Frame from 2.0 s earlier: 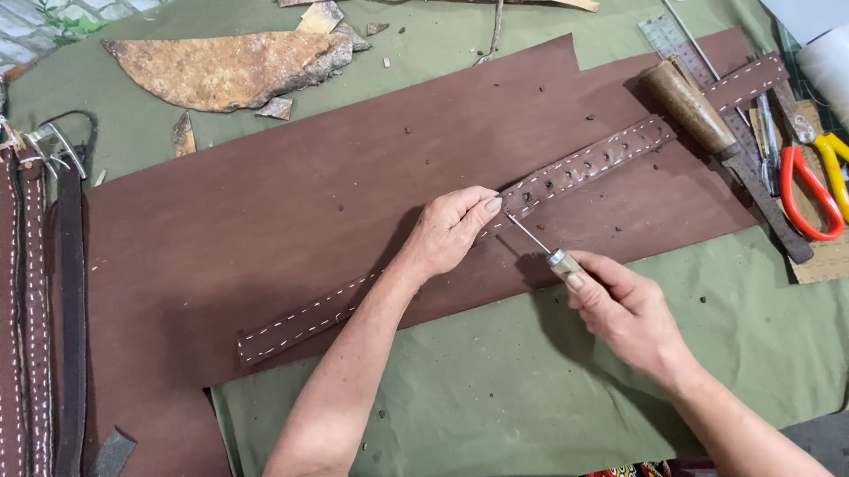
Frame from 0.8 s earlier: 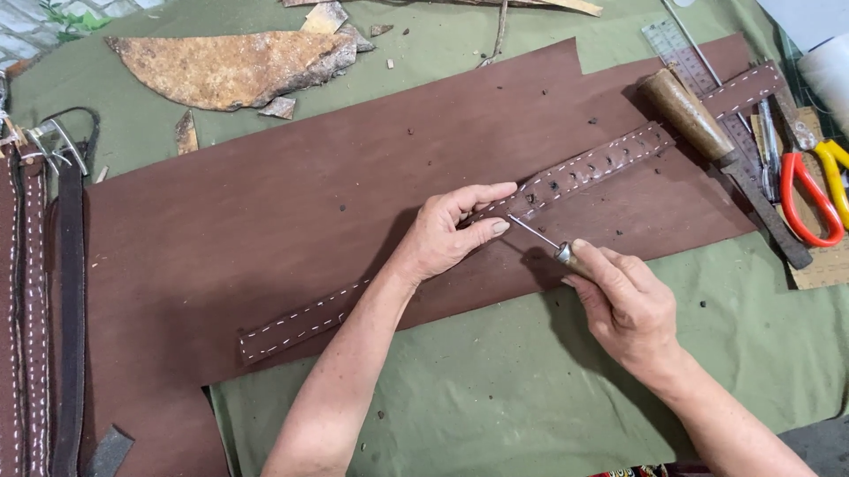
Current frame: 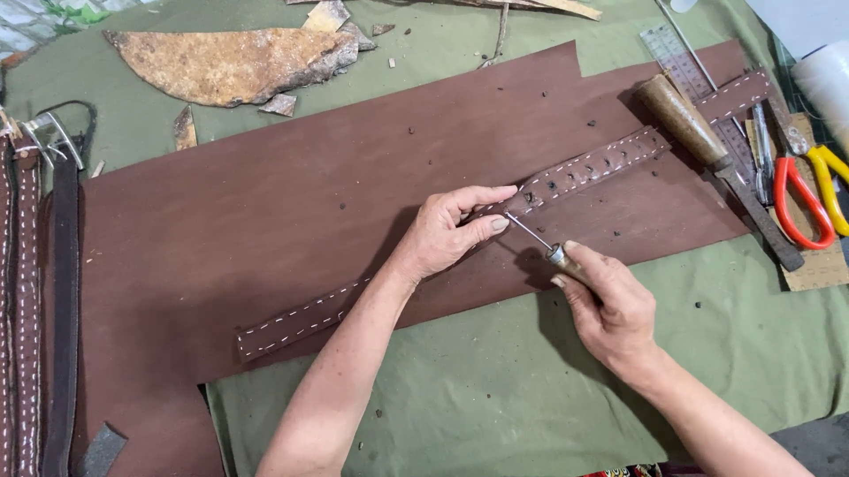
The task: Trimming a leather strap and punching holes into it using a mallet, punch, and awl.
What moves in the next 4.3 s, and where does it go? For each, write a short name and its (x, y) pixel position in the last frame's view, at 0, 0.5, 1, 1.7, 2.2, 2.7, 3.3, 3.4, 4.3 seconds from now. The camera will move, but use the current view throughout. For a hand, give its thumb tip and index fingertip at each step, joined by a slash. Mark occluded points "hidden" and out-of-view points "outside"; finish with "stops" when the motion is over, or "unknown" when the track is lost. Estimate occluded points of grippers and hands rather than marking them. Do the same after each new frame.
left hand: (507, 221)/(513, 184) (506, 215)/(510, 170) (497, 212)/(505, 178) (494, 220)/(503, 188) (502, 222)/(509, 193) (502, 222)/(509, 193) (505, 223)/(512, 192) (506, 228)/(516, 191) (510, 224)/(519, 204)
right hand: (558, 278)/(567, 248) (569, 265)/(555, 245) (555, 259)/(539, 256) (560, 251)/(549, 267) (557, 250)/(550, 269) (550, 253)/(550, 255) (559, 248)/(546, 262) (561, 250)/(547, 270) (573, 267)/(579, 236)

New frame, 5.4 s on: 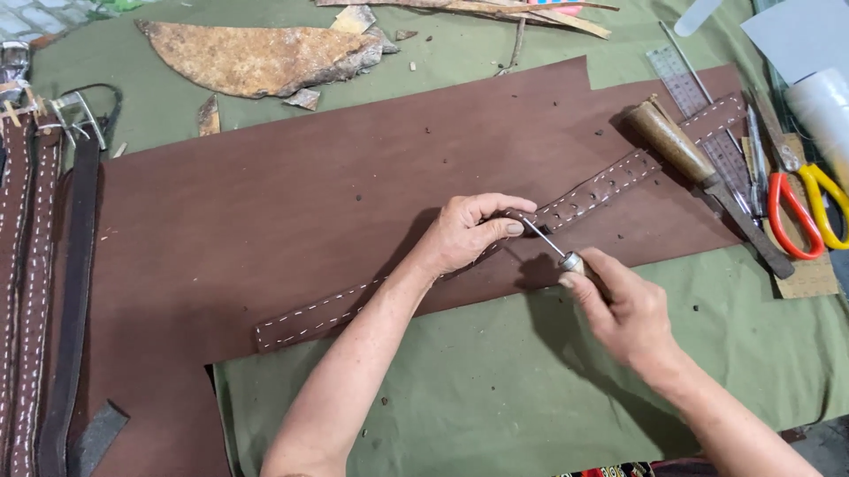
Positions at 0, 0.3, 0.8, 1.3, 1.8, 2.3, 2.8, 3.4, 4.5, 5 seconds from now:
brown leather strap with white stitching: (520, 220) (521, 214) (523, 214) (517, 210) (513, 211) (514, 211) (509, 207) (514, 215) stops
awl with wooden handle: (572, 262) (582, 250) (577, 264) (569, 246) (545, 270) (547, 267) (563, 239) (564, 261) (561, 259) (566, 253)
left hand: (520, 228)/(530, 205) (521, 224)/(515, 203) (520, 218)/(525, 214) (511, 213)/(514, 211) (519, 204)/(517, 215) (520, 203)/(517, 216) (502, 193)/(502, 218) (514, 199)/(506, 225) (506, 198)/(499, 228) (507, 200)/(499, 228)
right hand: (571, 277)/(577, 254) (577, 264)/(593, 240) (570, 285)/(580, 257) (563, 271)/(577, 245) (552, 277)/(535, 290) (561, 276)/(547, 292) (562, 260)/(576, 237) (551, 292)/(576, 260) (555, 276)/(563, 245) (561, 268)/(574, 253)

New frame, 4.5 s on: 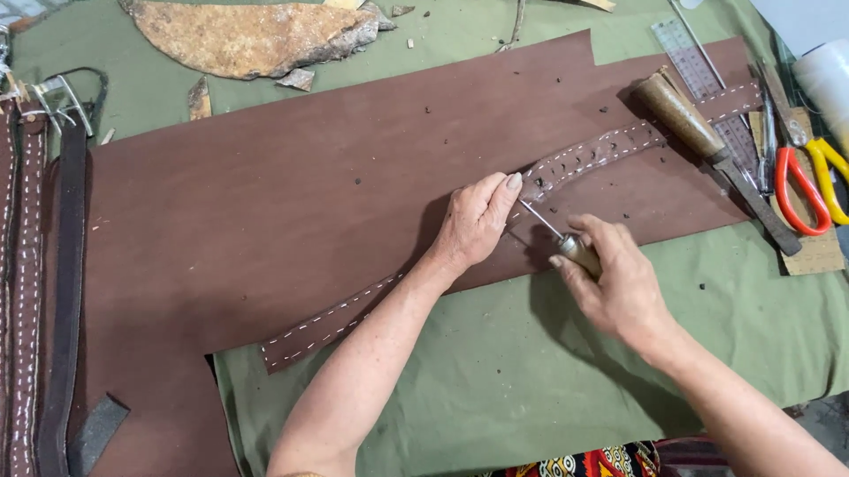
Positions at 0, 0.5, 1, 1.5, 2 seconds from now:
awl with wooden handle: (568, 242) (572, 237) (563, 268) (665, 249) (651, 210)
left hand: (515, 179)/(506, 210) (516, 180)/(507, 210) (527, 187)/(513, 212) (508, 171)/(486, 199) (510, 175)/(482, 202)
right hand: (564, 259)/(572, 227) (569, 251)/(583, 235) (556, 277)/(564, 271) (651, 261)/(664, 266) (823, 187)/(826, 171)

